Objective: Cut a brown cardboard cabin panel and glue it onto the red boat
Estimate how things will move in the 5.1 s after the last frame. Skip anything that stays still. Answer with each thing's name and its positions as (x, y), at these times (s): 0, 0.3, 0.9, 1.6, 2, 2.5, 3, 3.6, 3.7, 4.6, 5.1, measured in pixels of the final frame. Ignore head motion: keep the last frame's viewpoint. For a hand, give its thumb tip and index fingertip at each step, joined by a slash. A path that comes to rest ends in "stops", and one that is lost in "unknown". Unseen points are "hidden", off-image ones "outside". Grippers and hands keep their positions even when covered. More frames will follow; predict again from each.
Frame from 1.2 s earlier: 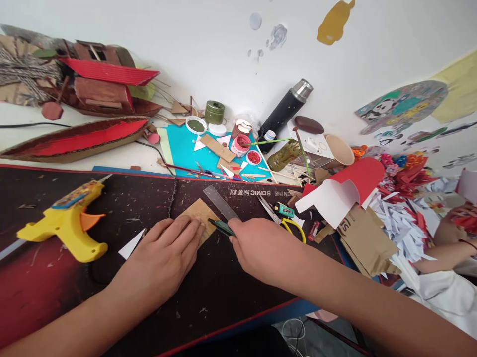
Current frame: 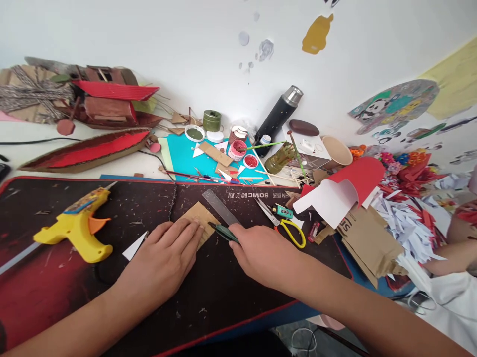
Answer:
brown cardboard panel: (199, 222) (197, 221) (197, 220) (197, 220) (197, 220) (192, 241) (194, 238) (201, 242) (204, 237) (211, 232) (210, 232)
green utility knife: (227, 233) (227, 227) (219, 222) (217, 223) (221, 229) (234, 241) (235, 246) (236, 243) (234, 242) (221, 222) (219, 221)
left hand: (194, 247)/(205, 232) (195, 247)/(204, 231) (195, 248)/(204, 232) (195, 246)/(202, 231) (194, 247)/(204, 230) (184, 236)/(202, 215) (180, 266)/(211, 211) (184, 263)/(194, 220) (189, 252)/(190, 219) (195, 249)/(203, 228) (194, 249)/(202, 228)
right hand: (233, 242)/(234, 240) (235, 234)/(236, 233) (225, 228)/(227, 229) (226, 230)/(226, 229) (232, 237)/(231, 233) (241, 251)/(235, 248) (239, 255)/(229, 247) (236, 250)/(226, 244) (236, 249)/(225, 243) (226, 228)/(223, 223) (225, 226)/(225, 225)

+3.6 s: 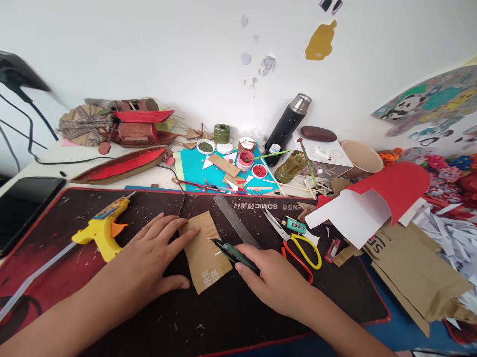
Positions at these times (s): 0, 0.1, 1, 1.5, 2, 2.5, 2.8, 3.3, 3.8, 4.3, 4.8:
brown cardboard panel: (204, 252) (207, 247) (213, 243) stops
green utility knife: (238, 257) (236, 255) (225, 233) (223, 232) (219, 230) (220, 232) (223, 232) (222, 230) (220, 231) (214, 228) (212, 227)
left hand: (187, 272)/(198, 229) (192, 261)/(196, 228) (197, 259)/(206, 238) stops
right hand: (237, 264)/(229, 256) (236, 264)/(227, 255) (228, 240)/(227, 235) (228, 237)/(229, 237) (231, 239)/(227, 233) (230, 239)/(231, 235) (231, 240)/(232, 237) (230, 238)/(230, 237) (230, 241)/(229, 235) (236, 248)/(224, 229) (229, 247)/(222, 230)

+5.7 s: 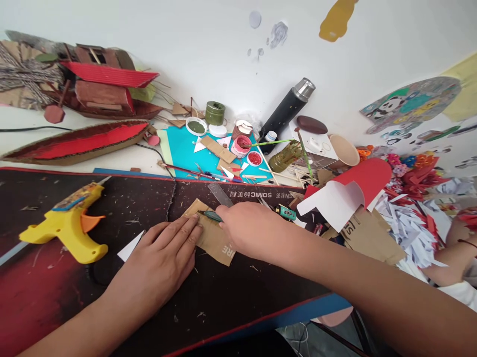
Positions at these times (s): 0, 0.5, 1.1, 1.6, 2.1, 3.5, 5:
brown cardboard panel: (211, 233) (210, 233) (211, 233) (213, 230) (210, 221) (204, 214) (205, 212)
green utility knife: (214, 216) (216, 218) (216, 218) (227, 223) (230, 227) (216, 228) (207, 227)
left hand: (193, 249)/(203, 227) (192, 250)/(204, 227) (193, 250)/(206, 228) (200, 248)/(203, 229) (191, 240)/(193, 204) (185, 252)/(197, 237) (183, 249)/(195, 237)
right hand: (225, 225)/(221, 219) (228, 228)/(224, 222) (226, 228)/(224, 223) (233, 231)/(229, 223) (237, 236)/(232, 231) (220, 235)/(222, 232) (226, 243)/(218, 233)

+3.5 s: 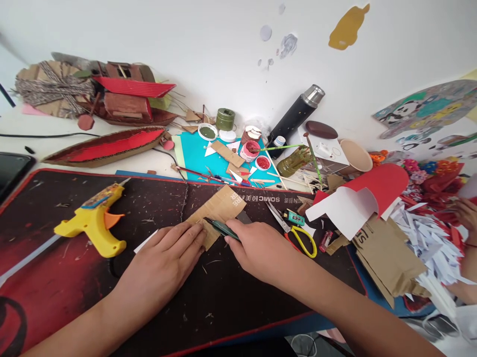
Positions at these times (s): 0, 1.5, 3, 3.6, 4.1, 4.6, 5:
brown cardboard panel: (214, 216) (214, 215) (215, 214) (215, 213) (215, 215) (220, 214) (217, 191)
green utility knife: (225, 230) (216, 229) (217, 229) (219, 230) (233, 230) (245, 224) (247, 221)
left hand: (195, 252)/(206, 239) (193, 249)/(204, 238) (191, 251)/(205, 240) (192, 251)/(205, 239) (199, 251)/(205, 233) (201, 244)/(214, 224) (197, 208)/(197, 205)
right hand: (229, 238)/(230, 235) (234, 246)/(226, 235) (235, 247)/(227, 237) (228, 242)/(229, 236) (233, 239)/(233, 241) (243, 232)/(239, 236) (246, 231)/(240, 234)

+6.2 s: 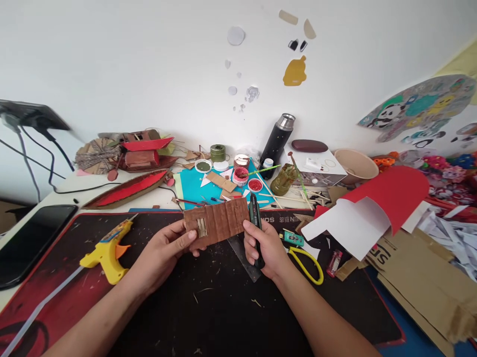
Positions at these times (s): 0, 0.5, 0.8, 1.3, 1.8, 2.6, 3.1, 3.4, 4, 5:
brown cardboard panel: (217, 222) (218, 229) (218, 232) (217, 231) (218, 233) (218, 227) stops
left hand: (199, 233)/(204, 228) (199, 237)/(205, 231) (198, 240)/(206, 234) (196, 230)/(207, 221) (194, 234)/(208, 227) (206, 235)/(197, 220) (205, 232)/(205, 224) (194, 225)/(199, 222) (199, 229)/(192, 238) (198, 232)/(188, 219)
right hand: (244, 221)/(252, 232) (243, 226)/(252, 237) (243, 228)/(251, 239) stops

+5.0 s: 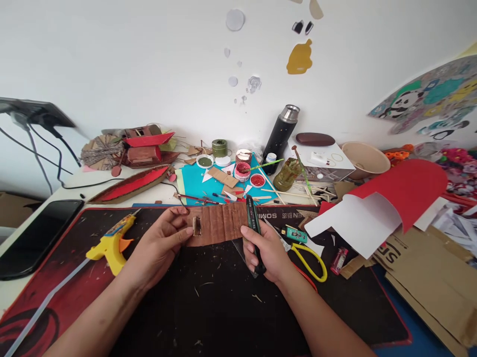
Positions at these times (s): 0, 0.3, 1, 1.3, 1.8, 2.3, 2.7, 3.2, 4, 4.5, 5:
brown cardboard panel: (216, 224) (174, 199) (198, 214) (198, 219) (196, 232) (192, 238) (186, 233) (185, 216) (195, 217) (196, 222) (201, 225)
green utility knife: (254, 233) (236, 232) (204, 265) stops
small cardboard cutout scrap: hidden hidden hidden hidden (201, 234) (198, 236) (201, 237) (217, 242) (227, 245) stops
left hand: (197, 227)/(188, 214) (158, 207)/(148, 198) (185, 219)/(181, 215) (192, 234)/(189, 227) (194, 232)/(193, 232) (192, 230)/(188, 238) (182, 221)/(175, 228) (165, 207)/(161, 213) (168, 211)/(165, 211) (179, 211)/(180, 208) (184, 218)/(184, 203)
right hand: (240, 225)/(250, 234) (226, 240)/(222, 235) (199, 242)/(205, 237) (194, 235)/(203, 234) (203, 239)/(207, 243) (198, 242)/(205, 246) (199, 239)/(209, 244) (215, 243)/(224, 250) (224, 206)/(225, 210) (222, 218)/(230, 234) (227, 219)/(232, 234)

